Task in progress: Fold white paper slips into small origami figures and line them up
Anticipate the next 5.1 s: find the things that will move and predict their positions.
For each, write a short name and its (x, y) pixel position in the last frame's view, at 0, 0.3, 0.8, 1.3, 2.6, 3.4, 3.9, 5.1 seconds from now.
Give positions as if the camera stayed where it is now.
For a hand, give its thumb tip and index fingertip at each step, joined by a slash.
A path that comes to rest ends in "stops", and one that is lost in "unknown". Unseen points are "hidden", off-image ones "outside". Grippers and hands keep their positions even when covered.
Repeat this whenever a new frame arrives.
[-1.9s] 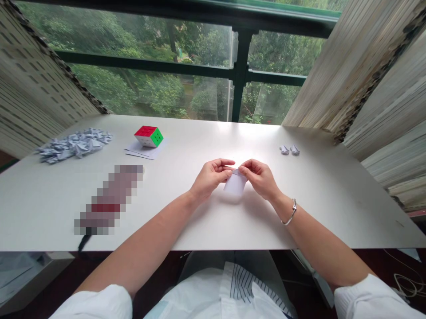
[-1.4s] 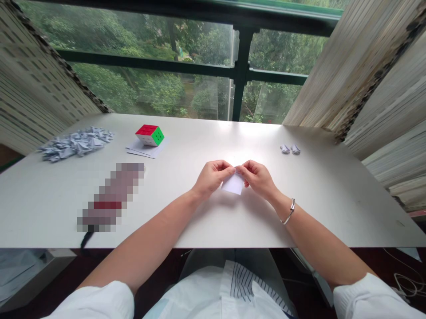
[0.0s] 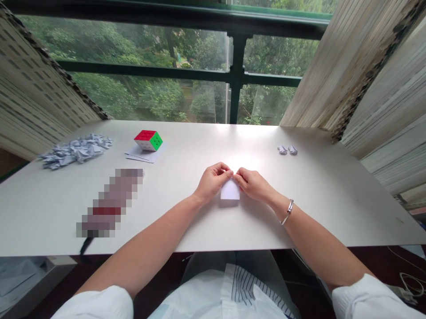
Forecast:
white paper slip: (230, 189) (232, 185) (233, 180) (231, 177) (234, 174) (230, 178) (229, 180) (235, 184)
left hand: (236, 172)/(230, 175) (235, 172)/(232, 172) (234, 173)/(232, 167) (234, 171)/(231, 165) (232, 167)/(230, 169) (232, 166)/(230, 169) (235, 169)/(233, 172) (237, 176)/(233, 173)
right hand: (234, 176)/(240, 183) (236, 174)/(241, 181) (239, 168)/(243, 178) (237, 172)/(239, 172) (238, 170)/(241, 170) (235, 174)/(233, 171) (235, 171)/(237, 174) (239, 169)/(242, 174)

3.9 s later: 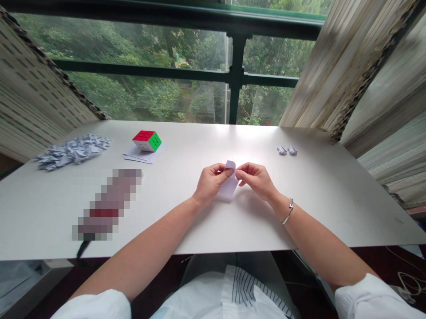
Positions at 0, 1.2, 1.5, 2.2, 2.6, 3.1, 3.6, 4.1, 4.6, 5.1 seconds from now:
white paper slip: (229, 181) (235, 185) (235, 186) (229, 178) (234, 181) (236, 180) (234, 181) (237, 185) (233, 179) (233, 177)
left hand: (235, 170)/(233, 173) (237, 177)/(233, 174) (237, 176)/(234, 176) (229, 169)/(228, 166) (234, 172)/(233, 170) (238, 177)/(236, 170) (236, 174)/(235, 173) (239, 177)/(236, 173) (232, 167)/(231, 172) (231, 166)/(230, 170)
right hand: (235, 172)/(237, 175) (240, 170)/(242, 175) (239, 171)/(240, 174) (239, 173)/(236, 169) (237, 174)/(237, 170) (237, 173)/(237, 166) (239, 173)/(240, 171) (241, 173)/(240, 170) (238, 176)/(233, 171) (236, 175)/(235, 172)

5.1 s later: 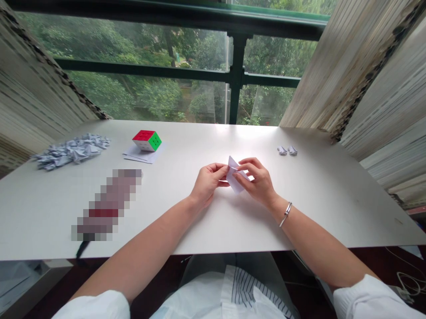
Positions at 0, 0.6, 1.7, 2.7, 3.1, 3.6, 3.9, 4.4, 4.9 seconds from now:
left hand: (231, 166)/(230, 171) (231, 167)/(232, 166) (236, 178)/(234, 174) (232, 171)/(229, 172) (234, 172)/(232, 173) (237, 175)/(235, 177) (233, 172)/(231, 174) (235, 172)/(231, 172) (237, 180)/(233, 175)

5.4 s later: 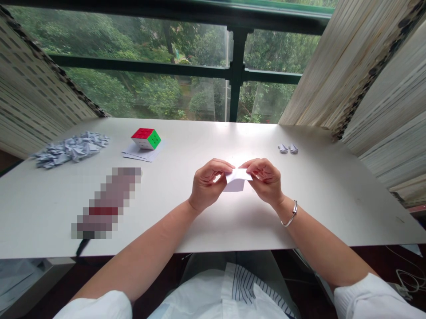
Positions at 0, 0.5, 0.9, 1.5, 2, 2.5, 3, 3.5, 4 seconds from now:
left hand: (233, 178)/(231, 174) (235, 179)/(232, 176) (236, 176)/(231, 175) (232, 168)/(226, 170) (236, 173)/(230, 173) (238, 173)/(235, 173) (238, 174)/(234, 175) (240, 177)/(234, 174) (238, 173)/(234, 174)
right hand: (246, 176)/(249, 174) (243, 177)/(244, 174) (240, 174)/(242, 174) (243, 167)/(236, 173) (239, 172)/(241, 178) (240, 170)/(243, 175) (237, 173)/(241, 180) (239, 168)/(242, 175) (239, 168)/(238, 167)

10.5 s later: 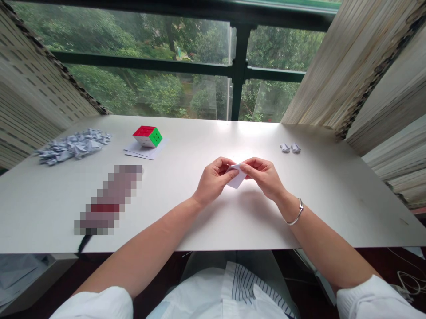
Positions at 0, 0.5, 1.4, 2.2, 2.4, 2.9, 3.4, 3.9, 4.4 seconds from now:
white paper slip: (236, 176) (233, 176) (227, 164) (230, 160) (230, 161) (230, 159) (229, 161) (228, 163) (224, 160)
left hand: (240, 172)/(234, 167) (233, 170)/(235, 164) (240, 170)/(235, 163) (236, 169)/(231, 161) (240, 172)/(230, 160) (237, 171)/(226, 156) (239, 173)/(235, 166) (239, 172)/(235, 168) (233, 166)/(230, 163)

